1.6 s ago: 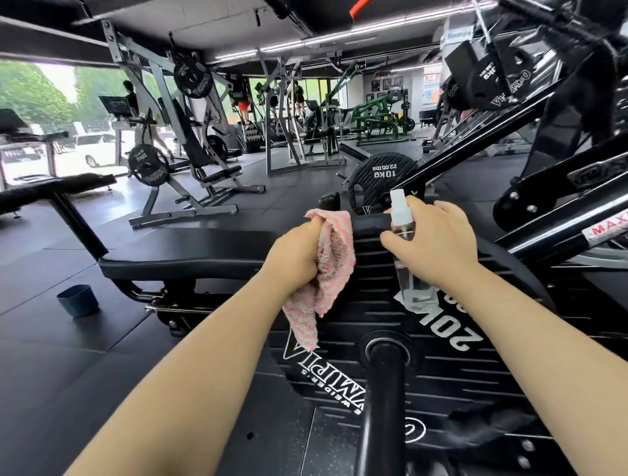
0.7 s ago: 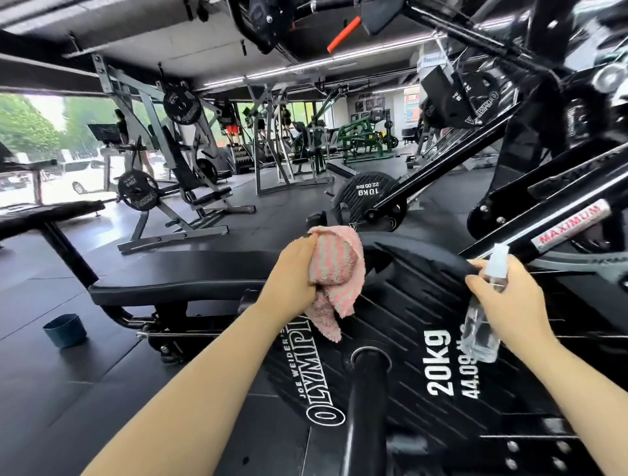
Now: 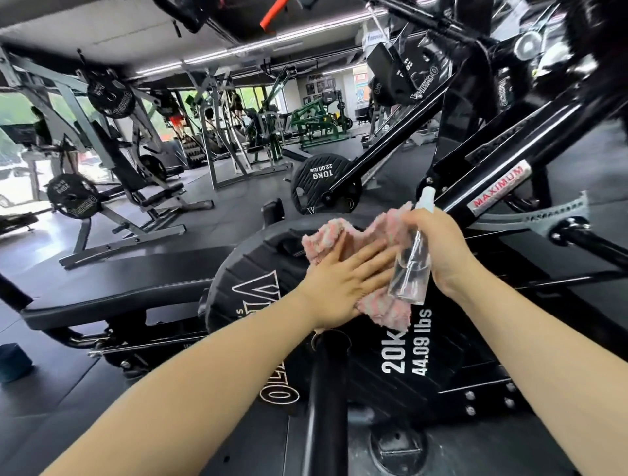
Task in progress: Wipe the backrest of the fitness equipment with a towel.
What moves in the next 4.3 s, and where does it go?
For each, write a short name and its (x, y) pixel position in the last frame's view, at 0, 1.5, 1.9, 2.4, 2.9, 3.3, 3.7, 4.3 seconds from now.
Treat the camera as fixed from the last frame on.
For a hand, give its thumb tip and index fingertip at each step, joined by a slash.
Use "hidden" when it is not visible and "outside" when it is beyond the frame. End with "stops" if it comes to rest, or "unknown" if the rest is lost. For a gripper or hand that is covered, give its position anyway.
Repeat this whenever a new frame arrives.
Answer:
pink striped towel: (368, 260) (358, 289) (305, 296) (311, 268) (331, 265) (342, 260) (351, 255) (304, 250)
clear spray bottle: (413, 253) (399, 270) (406, 273) (400, 274) (402, 274) (400, 275) (403, 274) (405, 277)
left hand: (364, 304)/(387, 264) (364, 277)/(356, 250) (286, 291)/(305, 261) (313, 203)/(296, 191) (357, 236)/(369, 190) (366, 243)/(375, 202) (369, 223)/(387, 200) (287, 252)/(282, 221)
right hand: (397, 217)/(398, 218) (385, 239)/(385, 225) (391, 242)/(392, 233) (389, 240)/(394, 240) (389, 240)/(392, 239) (387, 239)/(396, 244) (390, 242)/(400, 245) (397, 244)/(399, 241)

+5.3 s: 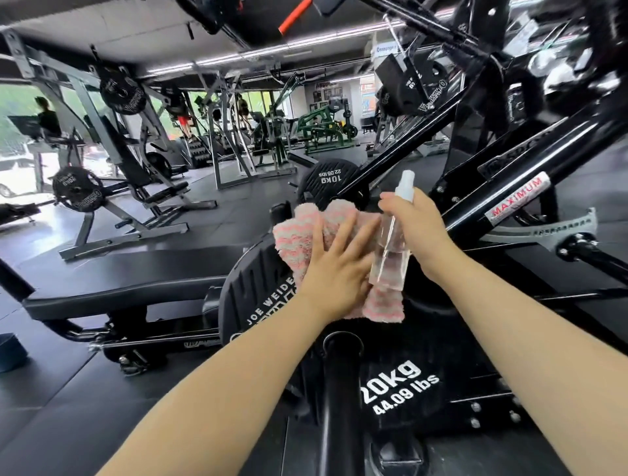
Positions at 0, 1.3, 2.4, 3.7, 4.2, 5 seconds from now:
pink striped towel: (329, 253) (273, 274) (384, 262) (291, 268) (256, 281) (360, 256)
clear spray bottle: (394, 238) (420, 269) (429, 347) (383, 242) (384, 245) (439, 271)
left hand: (367, 280)/(382, 248) (260, 269)/(267, 231) (344, 332)/(371, 316) (286, 257)/(277, 239) (264, 267)/(269, 238) (328, 302)/(361, 304)
right hand: (377, 205)/(380, 207) (405, 236)/(399, 225) (406, 350)/(393, 327) (357, 211)/(362, 214) (367, 215)/(361, 215) (418, 238)/(423, 237)

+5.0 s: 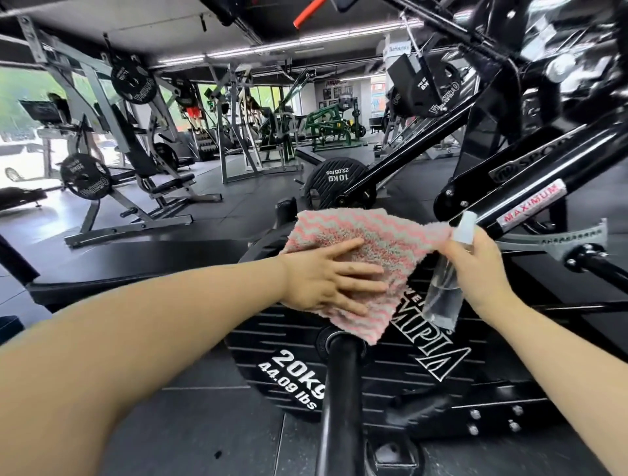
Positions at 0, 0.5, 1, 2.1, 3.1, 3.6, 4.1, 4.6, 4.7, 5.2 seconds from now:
pink striped towel: (368, 255) (329, 255) (315, 221) (357, 229) (269, 261) (276, 260) (282, 259) (257, 269) (252, 278) (321, 251)
clear spray bottle: (449, 275) (388, 262) (387, 240) (403, 255) (393, 247) (399, 252) (405, 258) (435, 278) (449, 286) (391, 250)
left hand: (333, 301)/(366, 305) (306, 308)/(332, 289) (309, 261)/(300, 226) (350, 232)/(356, 220) (287, 270)/(265, 240) unknown
right hand: (430, 240)/(435, 239) (355, 237)/(361, 210) (366, 208)/(374, 214) (380, 221)/(388, 223) (381, 212)/(391, 217) (381, 220)/(397, 224) (389, 227)/(403, 229) (431, 249)/(433, 243) (443, 259)/(448, 252) (374, 219)/(383, 217)

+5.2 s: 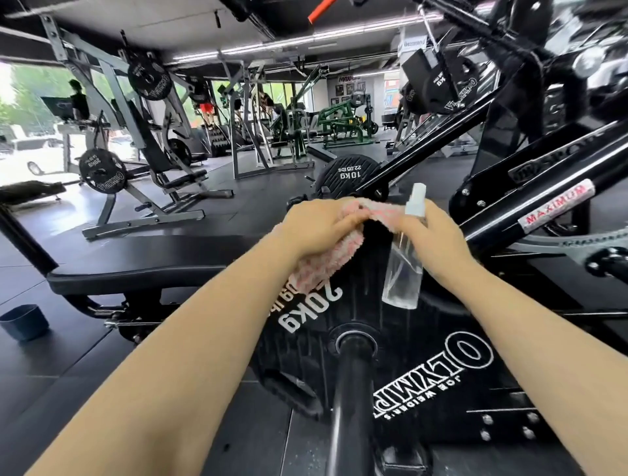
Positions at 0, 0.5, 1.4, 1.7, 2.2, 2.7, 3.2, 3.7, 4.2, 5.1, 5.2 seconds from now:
pink striped towel: (334, 250) (257, 324) (330, 248) (368, 221) (378, 241) (346, 301) (301, 229) (317, 331) (258, 301) (248, 306) (248, 292)
clear spray bottle: (406, 250) (414, 258) (444, 274) (444, 273) (444, 274) (448, 279) (445, 281) (451, 286) (456, 291) (488, 324) (481, 312)
left hand: (360, 213)/(352, 208) (236, 265)/(261, 288) (338, 238)/(328, 198) (367, 178)/(353, 214) (398, 257)/(400, 220) (333, 302)/(328, 284) (329, 266)/(325, 225) (291, 361)/(309, 342) (262, 284)/(248, 267) (246, 299)/(233, 299) (255, 279)/(240, 278)
right hand: (390, 218)/(398, 217) (402, 228)/(400, 217) (435, 241)/(433, 237) (438, 240)/(433, 234) (438, 242)/(435, 239) (444, 248)/(443, 244) (447, 251)/(443, 241) (450, 256)/(454, 249) (451, 257)/(453, 254) (479, 289)/(486, 282) (458, 274)/(468, 260)

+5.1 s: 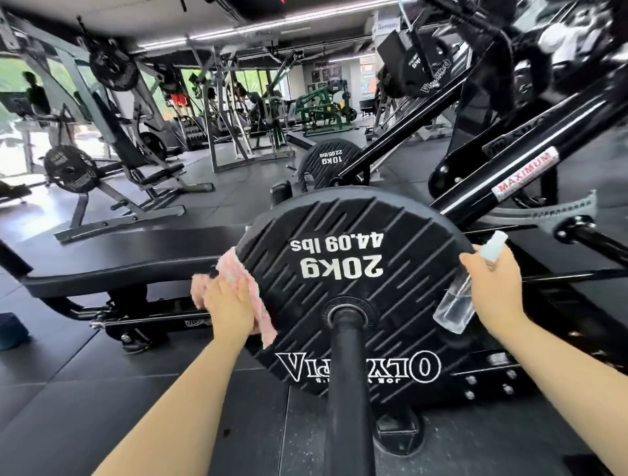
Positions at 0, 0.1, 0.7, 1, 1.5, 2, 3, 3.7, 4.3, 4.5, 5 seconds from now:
pink striped towel: (240, 290) (239, 275) (303, 200) (333, 284) (254, 284) (325, 171) (213, 249) outside hidden hidden outside
clear spray bottle: (468, 285) (461, 273) (366, 225) (385, 236) (396, 247) (396, 248) (361, 218) (28, 51) hidden hidden outside
black 20kg Olympia weight plate: (351, 302) (352, 301) (346, 305) (350, 303) (351, 305) (350, 304) (347, 279) hidden hidden hidden hidden
left hand: (238, 282)/(224, 284) (245, 260)/(230, 262) (334, 254)/(341, 232) (318, 320)/(337, 315) (244, 327)/(243, 326) (367, 217)/(370, 191) (172, 223)/(188, 227) outside unknown
right hand: (459, 253)/(465, 247) (439, 240)/(448, 227) (340, 195)/(350, 191) (359, 208)/(365, 199) (371, 219)/(374, 205) (371, 220)/(373, 190) (329, 186)/(347, 187) outside unknown

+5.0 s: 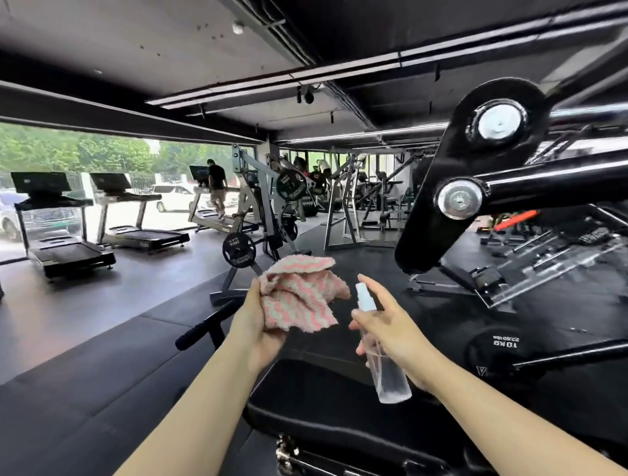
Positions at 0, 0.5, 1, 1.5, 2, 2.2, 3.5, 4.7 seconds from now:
pink striped towel: (299, 292) (315, 239) (376, 204) (443, 169) (486, 170) (483, 173) (387, 217) (376, 196)
clear spray bottle: (381, 346) (356, 259) (388, 217) (438, 182) (463, 178) (456, 180) (403, 209) (375, 237)
left hand: (264, 275)/(285, 279) (294, 221)/(309, 229) (362, 190)/(371, 195) (432, 151)/(446, 153) (478, 149)/(496, 145) (476, 152)/(493, 148) (390, 211)/(388, 202) (379, 178)/(373, 181)
right hand: (348, 312)/(353, 276) (345, 244)/(351, 216) (382, 202)/(394, 173) (435, 164)/(450, 127) (467, 158)/(476, 119) (460, 158)/(470, 125) (404, 200)/(413, 180) (385, 225)/(397, 199)

